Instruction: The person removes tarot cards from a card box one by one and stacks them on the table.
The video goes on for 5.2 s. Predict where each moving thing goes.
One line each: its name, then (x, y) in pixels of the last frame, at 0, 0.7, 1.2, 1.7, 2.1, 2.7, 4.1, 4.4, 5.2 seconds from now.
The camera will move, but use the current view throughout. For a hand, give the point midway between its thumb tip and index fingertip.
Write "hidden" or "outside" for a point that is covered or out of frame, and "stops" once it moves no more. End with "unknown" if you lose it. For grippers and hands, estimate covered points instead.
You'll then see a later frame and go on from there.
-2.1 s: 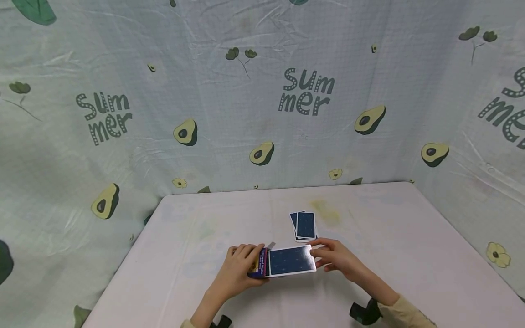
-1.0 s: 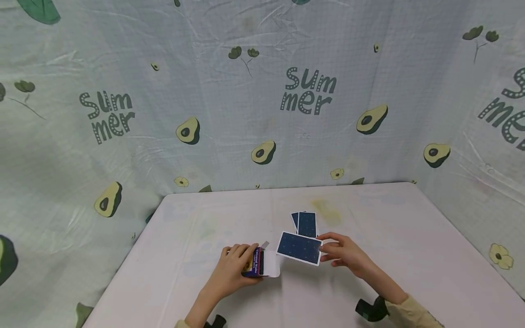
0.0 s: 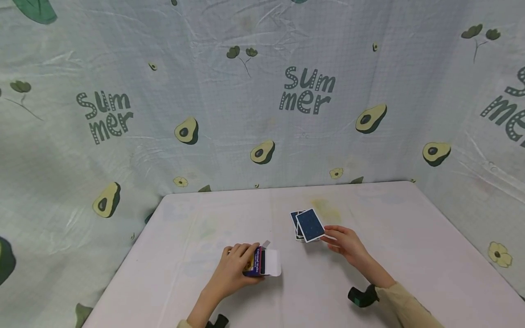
purple tarot card box: (256, 262) (256, 262) (256, 262) (257, 262) (257, 262) (257, 262) (258, 261) (261, 263) (269, 265)
right hand: (322, 229) (317, 225) (316, 227) (314, 230) (314, 230) (317, 231) (298, 242) (291, 246) (283, 258)

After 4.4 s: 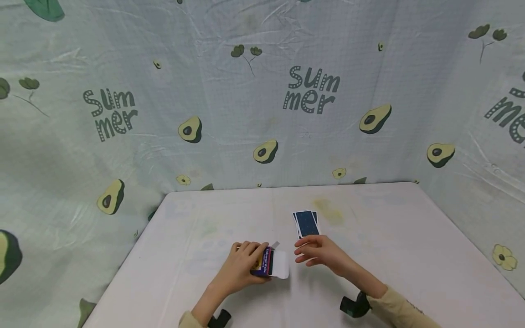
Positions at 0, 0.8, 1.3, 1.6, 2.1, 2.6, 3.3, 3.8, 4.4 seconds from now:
purple tarot card box: (263, 262) (271, 264) (274, 264) (276, 265) (278, 265) (279, 265) (275, 264) stops
left hand: (266, 261) (274, 264) (277, 264) (278, 264) (281, 264) (281, 265) (278, 264) stops
right hand: (294, 246) (285, 258) (284, 261) (283, 261) (284, 261) (284, 262) (286, 260) (289, 260) (292, 258)

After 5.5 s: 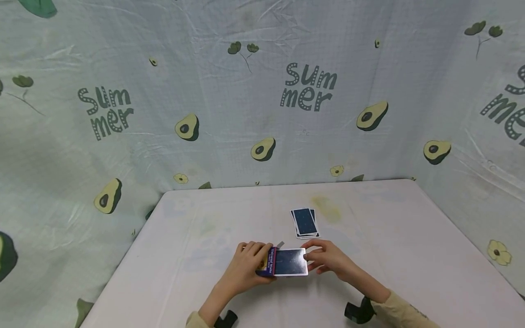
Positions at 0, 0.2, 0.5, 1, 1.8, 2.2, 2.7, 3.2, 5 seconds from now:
blue-backed tarot card: (290, 261) (291, 262) (292, 263) (295, 263) (303, 253) (305, 248) (307, 239) (309, 228) (306, 221)
right hand: (299, 252) (300, 251) (302, 250) (309, 250) (318, 243) (321, 241) (322, 238) (322, 234) (315, 227)

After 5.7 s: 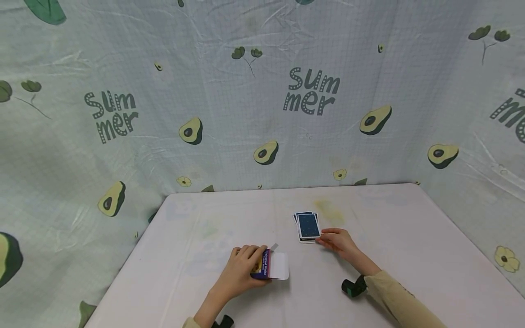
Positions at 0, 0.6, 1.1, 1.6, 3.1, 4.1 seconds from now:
purple tarot card box: (262, 264) (261, 264) (260, 263) (261, 260) (273, 248) (272, 251)
left hand: (265, 264) (265, 264) (263, 263) (263, 261) (272, 250) (271, 252)
right hand: (318, 234) (320, 235) (321, 236) (325, 234) (328, 229) (328, 230)

